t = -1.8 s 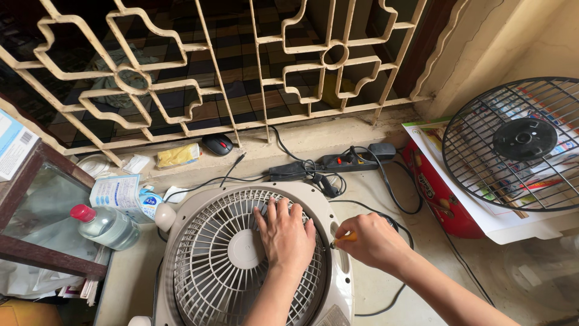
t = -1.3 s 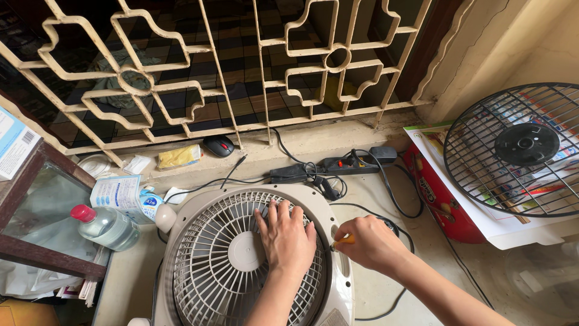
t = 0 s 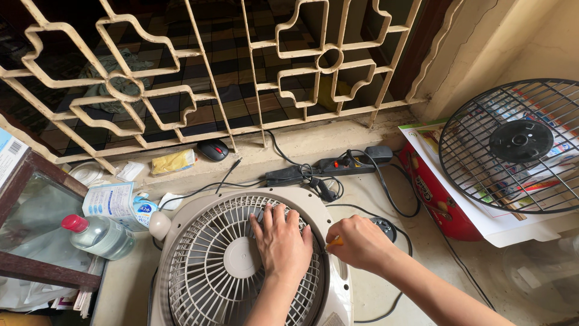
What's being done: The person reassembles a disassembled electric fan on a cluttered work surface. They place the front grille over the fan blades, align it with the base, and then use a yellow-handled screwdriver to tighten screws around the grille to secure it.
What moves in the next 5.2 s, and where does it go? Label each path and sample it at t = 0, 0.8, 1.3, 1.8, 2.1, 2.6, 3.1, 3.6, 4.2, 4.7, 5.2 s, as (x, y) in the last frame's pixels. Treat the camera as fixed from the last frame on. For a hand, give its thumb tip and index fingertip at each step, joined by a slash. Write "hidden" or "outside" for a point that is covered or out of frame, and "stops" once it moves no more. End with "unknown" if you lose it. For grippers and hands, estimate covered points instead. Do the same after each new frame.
right hand: (331, 251)/(331, 244) (330, 251)/(332, 245) (329, 251)/(331, 245) (327, 251)/(330, 246) (328, 251)/(332, 244) (330, 250)/(331, 244) (333, 256)/(332, 242) (330, 252)/(337, 241) (325, 249)/(336, 242) (315, 249)/(326, 230) (344, 243)/(339, 234)

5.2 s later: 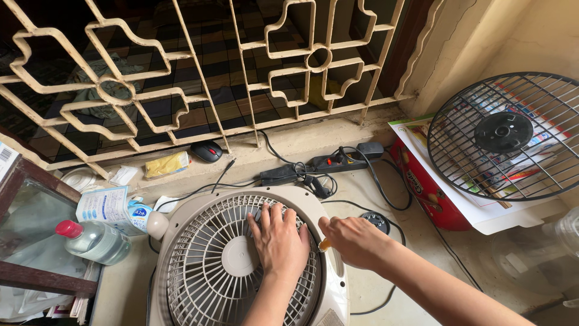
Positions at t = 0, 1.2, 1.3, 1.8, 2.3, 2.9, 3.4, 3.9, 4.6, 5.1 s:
right hand: (339, 238)/(334, 229) (325, 239)/(339, 237) (325, 237)/(340, 236) (315, 237)/(324, 231) (330, 239)/(331, 228) (320, 240)/(333, 233) (324, 238)/(328, 221) (331, 237)/(331, 226) (311, 241)/(332, 230) (340, 241)/(328, 227)

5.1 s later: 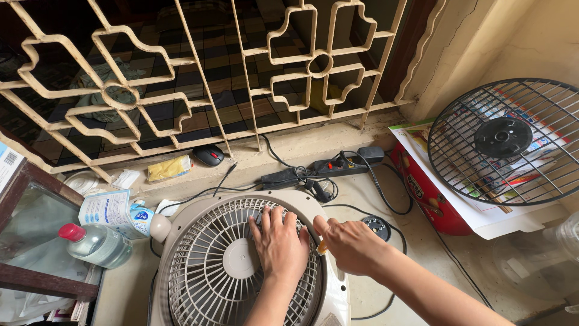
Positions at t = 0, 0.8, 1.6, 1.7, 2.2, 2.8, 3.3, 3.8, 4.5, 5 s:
right hand: (340, 244)/(328, 231) (318, 242)/(335, 233) (315, 240)/(331, 234) (314, 246)/(330, 231) (337, 244)/(334, 234) (315, 249)/(334, 236) (314, 247)/(337, 241) (314, 246)/(327, 233) (332, 244)/(331, 235) (314, 250)/(336, 238)

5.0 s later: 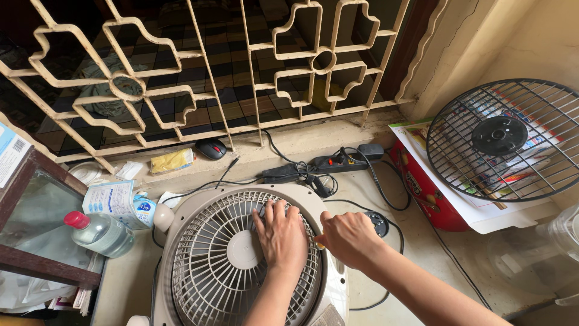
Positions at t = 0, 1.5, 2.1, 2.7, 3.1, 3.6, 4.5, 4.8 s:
right hand: (314, 241)/(335, 230) (338, 234)/(334, 223) (319, 239)/(333, 227) (313, 236)/(334, 227) (314, 235)/(336, 232) (316, 230)/(337, 234) (337, 249)/(324, 226) (332, 234)/(334, 230)

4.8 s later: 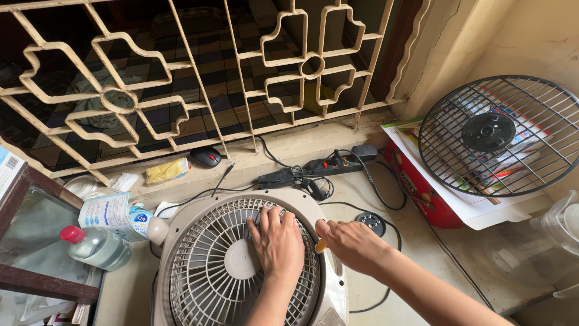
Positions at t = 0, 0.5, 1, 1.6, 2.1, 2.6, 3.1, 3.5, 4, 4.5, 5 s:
yellow-handled screwdriver: (321, 245) (318, 245) (318, 245) (325, 229) (339, 212) (357, 210) (362, 206) (372, 203) (397, 210) (417, 211) (407, 213)
left hand: (296, 223)/(290, 217) (295, 223)/(290, 218) (296, 223)/(291, 216) (295, 223)/(291, 216) (299, 219)/(291, 219) (299, 216)/(290, 215) (298, 216)/(287, 215) (316, 206)/(307, 205) (342, 199)/(338, 204) (352, 189)/(349, 201) (354, 186)/(356, 196)
right hand: (328, 237)/(330, 232) (327, 240)/(328, 234) (317, 246)/(322, 235) (322, 239)/(326, 224) (326, 221)/(341, 214) (349, 212)/(352, 198) (353, 213)/(358, 201) (364, 208)/(368, 202) (380, 208)/(389, 214) (400, 209)/(404, 212) (398, 221)/(399, 221)

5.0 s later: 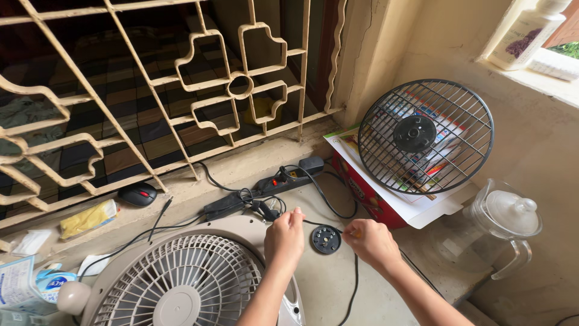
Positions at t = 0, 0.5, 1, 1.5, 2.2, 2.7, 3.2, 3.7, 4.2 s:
yellow-handled screwdriver: (354, 227) (348, 228) (343, 230) (340, 233) hidden hidden (338, 217) (329, 212) (321, 213)
left hand: (297, 209)/(302, 218) (294, 208)/(301, 220) (295, 203)/(303, 216) (295, 202)/(304, 215) (294, 202)/(303, 215) (294, 205)/(302, 216) (306, 217)/(306, 215) (310, 218)/(311, 211) (303, 222)/(306, 221)
right hand: (346, 236)/(348, 236) (340, 233)/(339, 232) (336, 233)/(336, 231) (331, 238)/(332, 232) (335, 238)/(334, 234) (335, 234)/(335, 234) (326, 217)/(327, 215) (313, 214)/(316, 210) (306, 218)/(306, 216)

